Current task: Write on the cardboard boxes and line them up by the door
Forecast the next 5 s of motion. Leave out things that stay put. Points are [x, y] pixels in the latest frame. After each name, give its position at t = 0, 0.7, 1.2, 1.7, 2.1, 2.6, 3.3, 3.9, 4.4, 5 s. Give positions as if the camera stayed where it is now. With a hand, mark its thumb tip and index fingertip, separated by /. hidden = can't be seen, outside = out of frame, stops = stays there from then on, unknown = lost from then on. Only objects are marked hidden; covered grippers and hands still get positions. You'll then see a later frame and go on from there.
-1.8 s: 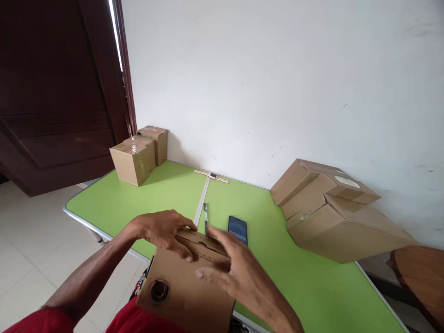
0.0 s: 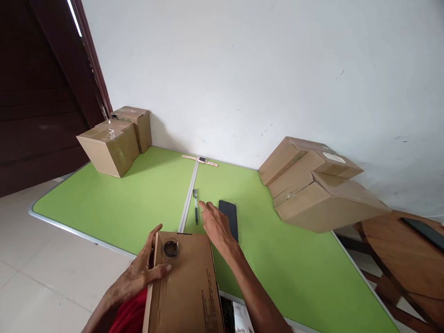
cardboard box with white label and round hole: [183, 282] [182, 278] [179, 288] [178, 287] [180, 285] [182, 271] [180, 277] [182, 280] [184, 289] [181, 288]
smartphone: [229, 220] [229, 220] [229, 220] [229, 220] [229, 220] [229, 220] [225, 217] [247, 251] [171, 269] [181, 262]
black and silver pen: [196, 206] [191, 202] [183, 265] [182, 262] [206, 234] [203, 195] [201, 200] stops
left hand: [168, 261]/[160, 225] [169, 246]/[165, 222] [170, 262]/[165, 224] [170, 262]/[165, 224] [169, 262]/[165, 225] [167, 257]/[166, 224] [166, 258]/[166, 224] [171, 255]/[168, 225] [160, 270]/[174, 226] [167, 267]/[170, 227]
right hand: [206, 211]/[199, 205] [194, 205]/[199, 211] [188, 248]/[188, 245] [179, 251]/[179, 248] [204, 229]/[204, 233] [196, 197]/[199, 197] [216, 227]/[232, 226] [252, 258]/[241, 243] [201, 259]/[171, 255] [205, 255]/[180, 250]

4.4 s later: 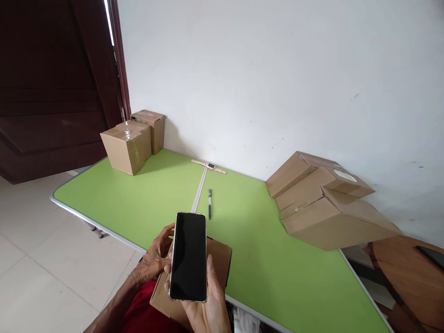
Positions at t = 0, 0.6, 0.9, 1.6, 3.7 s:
cardboard box with white label and round hole: [192, 282] [187, 282] [192, 274] [194, 273] hidden
smartphone: [189, 256] [197, 253] [240, 218] [232, 225] [234, 224]
left hand: [172, 261]/[184, 224] [176, 260]/[180, 225] [181, 252]/[179, 225] [181, 249]/[178, 225] [156, 162]/[147, 155]
right hand: [211, 255]/[182, 249] [216, 252]/[190, 246] [248, 217]/[240, 217] [238, 226]/[241, 237] [216, 220]/[210, 221]

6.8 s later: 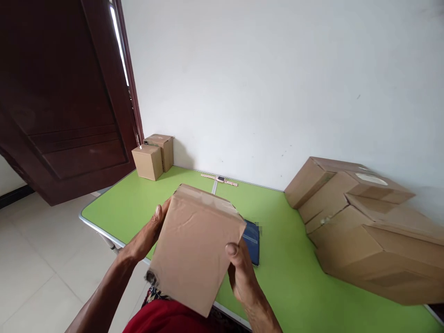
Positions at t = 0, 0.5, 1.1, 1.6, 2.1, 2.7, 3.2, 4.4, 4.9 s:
plain cardboard box with shiny tape: [196, 250] [225, 244] [183, 297] [194, 293] [199, 277] [188, 280] [185, 283] [188, 302] [188, 284]
black and silver pen: [221, 214] [221, 214] [221, 214] [221, 214] [221, 214] [221, 214] [216, 212] [223, 243] [217, 213]
left hand: [159, 205]/[178, 201] [153, 237]/[173, 213] [165, 248]/[186, 227] [188, 250]/[202, 240] [218, 248]/[215, 252] [207, 244]/[209, 255] [206, 250]/[209, 250] [207, 276]/[208, 245] [207, 274]/[207, 248]
right hand: [226, 243]/[216, 217] [267, 250]/[245, 227] [268, 267]/[259, 248] [218, 247]/[214, 244] [223, 252]/[216, 247] [218, 243]/[214, 248] [214, 215]/[217, 217] [224, 254]/[221, 258] [213, 221]/[218, 221]

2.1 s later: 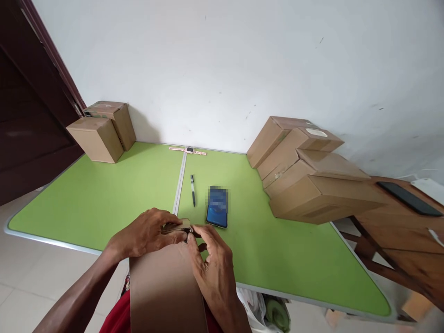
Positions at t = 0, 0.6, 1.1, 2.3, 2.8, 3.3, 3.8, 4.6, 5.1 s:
plain cardboard box with shiny tape: [166, 282] [160, 286] [161, 287] [164, 297] [161, 280] [162, 280] [162, 279] [153, 294] [162, 289]
smartphone: [217, 207] [217, 207] [217, 207] [217, 207] [217, 207] [217, 204] [218, 220] [180, 252] [213, 233]
black and silver pen: [193, 190] [193, 190] [188, 189] [218, 249] [188, 194] [188, 198] stops
left hand: [188, 233]/[186, 234] [177, 230]/[181, 238] [177, 236]/[181, 232] [180, 263]/[179, 227] [180, 260]/[179, 230] [177, 259]/[177, 229] [178, 256]/[177, 227] [162, 249]/[167, 241] [176, 257]/[176, 227]
right hand: [194, 235]/[186, 231] [189, 226]/[185, 230] [185, 191]/[188, 192] [195, 239]/[192, 241] [185, 197]/[189, 196] [209, 210]/[225, 209] [213, 222]/[212, 219] [203, 251]/[172, 249] [231, 230]/[205, 230]

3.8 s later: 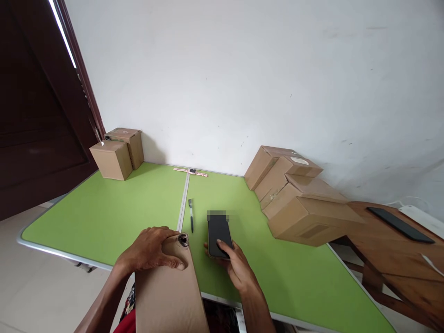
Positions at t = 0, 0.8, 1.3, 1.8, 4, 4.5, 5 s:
plain cardboard box with shiny tape: [169, 289] [160, 304] [168, 300] [169, 295] [402, 285] [382, 251] hidden
smartphone: [219, 236] [187, 260] [215, 244] [222, 222] stops
left hand: [183, 265]/[182, 240] [169, 259]/[174, 251] [182, 266]/[182, 239] [183, 264]/[180, 241] unknown
right hand: [215, 237]/[214, 235] [208, 257]/[180, 256] [231, 240]/[208, 241] [227, 214]/[224, 223] outside/[384, 286] unknown

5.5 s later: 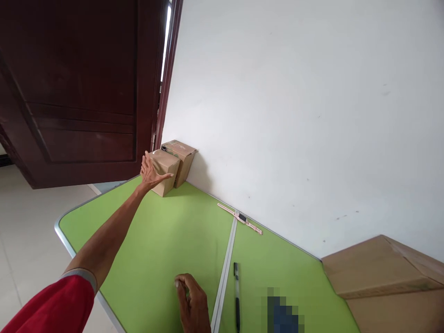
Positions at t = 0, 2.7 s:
small cardboard box with corner hole: [164, 172] outside
right hand: [177, 277]/[173, 287] outside

